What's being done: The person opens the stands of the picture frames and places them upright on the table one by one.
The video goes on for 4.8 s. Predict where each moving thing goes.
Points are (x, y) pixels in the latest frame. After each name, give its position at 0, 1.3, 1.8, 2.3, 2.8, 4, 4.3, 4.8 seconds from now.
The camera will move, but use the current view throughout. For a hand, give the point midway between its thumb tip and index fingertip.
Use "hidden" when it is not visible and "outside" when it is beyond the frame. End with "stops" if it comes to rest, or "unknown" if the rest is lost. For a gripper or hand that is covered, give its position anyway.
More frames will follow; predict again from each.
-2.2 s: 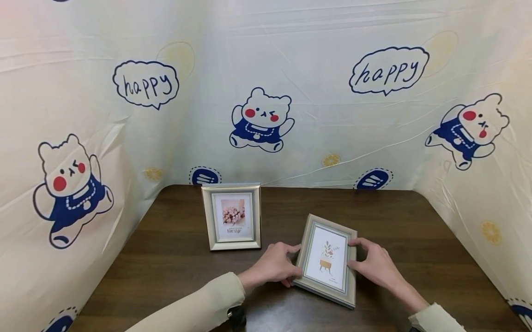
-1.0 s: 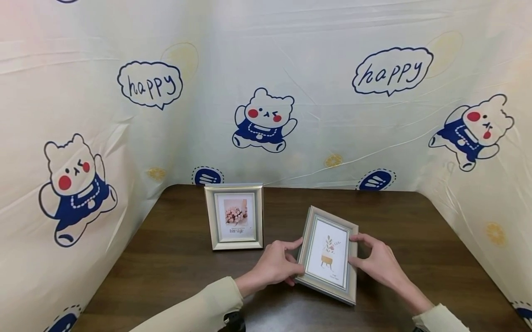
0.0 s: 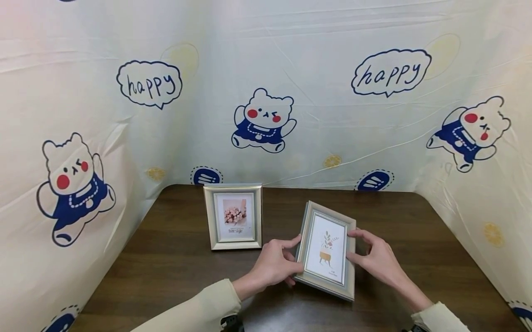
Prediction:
silver picture frame with potted plant illustration: (326, 249) (328, 246) (327, 243) (326, 240) (327, 237) (327, 233) (326, 231) (325, 229)
left hand: (296, 254) (298, 251) (297, 249) (297, 246) (298, 244) (300, 241) stops
right hand: (341, 245) (342, 242) (340, 240) (339, 237) (340, 234) (340, 229) (339, 228) (337, 226)

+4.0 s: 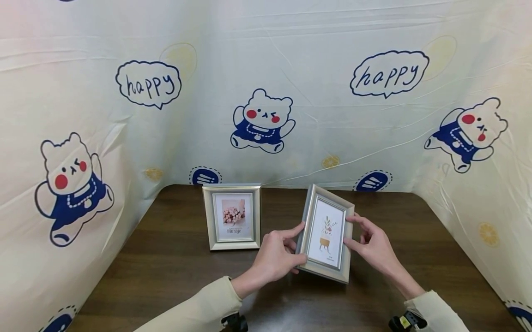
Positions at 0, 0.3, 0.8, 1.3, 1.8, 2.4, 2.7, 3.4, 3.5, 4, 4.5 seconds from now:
silver picture frame with potted plant illustration: (326, 233) (325, 232) (323, 229) (322, 227) (322, 225) stops
right hand: (339, 229) (338, 228) (336, 226) (335, 224) (333, 222) (332, 222) (332, 222) (334, 220) stops

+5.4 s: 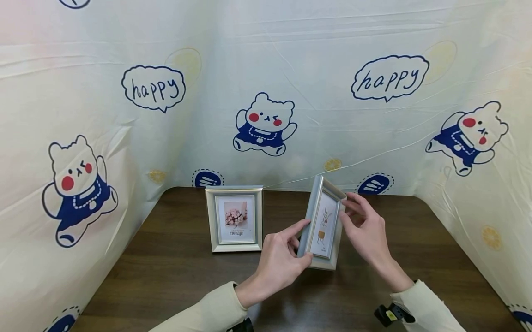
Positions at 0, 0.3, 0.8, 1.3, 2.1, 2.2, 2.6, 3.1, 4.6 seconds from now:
right hand: (336, 203) (330, 198) (321, 190) (317, 187) (314, 183) (314, 183) (312, 182) (313, 182) (317, 187)

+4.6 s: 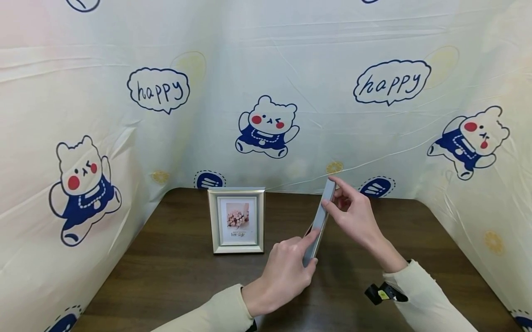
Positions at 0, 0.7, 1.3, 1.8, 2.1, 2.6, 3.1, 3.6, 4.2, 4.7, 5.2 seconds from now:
left hand: (312, 245) (315, 246) (316, 246) (319, 247) (320, 247) (322, 248) (324, 250) (326, 254) (311, 231) (306, 218) (310, 223)

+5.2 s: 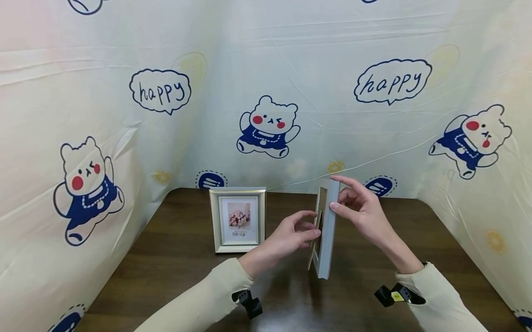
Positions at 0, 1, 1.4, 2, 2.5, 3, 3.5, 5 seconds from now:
silver picture frame with potted plant illustration: (325, 228) (326, 229) (325, 230) (327, 232) (329, 236) (331, 238) (329, 238) (330, 234)
left hand: (311, 223) (312, 228) (309, 228) (306, 227) (305, 228) (307, 231) (305, 227) (328, 260)

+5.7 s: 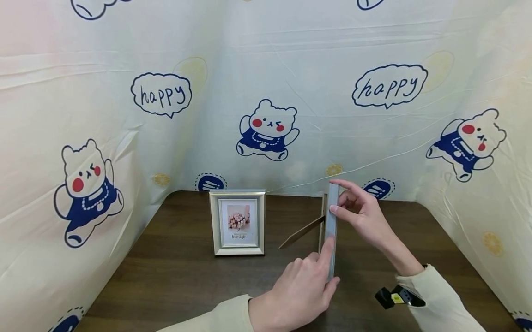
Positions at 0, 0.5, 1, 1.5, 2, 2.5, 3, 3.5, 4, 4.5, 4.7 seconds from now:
silver picture frame with potted plant illustration: (329, 232) (329, 229) (329, 226) (329, 224) (328, 223) (328, 222) stops
left hand: (330, 258) (329, 253) (327, 250) (325, 248) (322, 247) (319, 246) (315, 244) stops

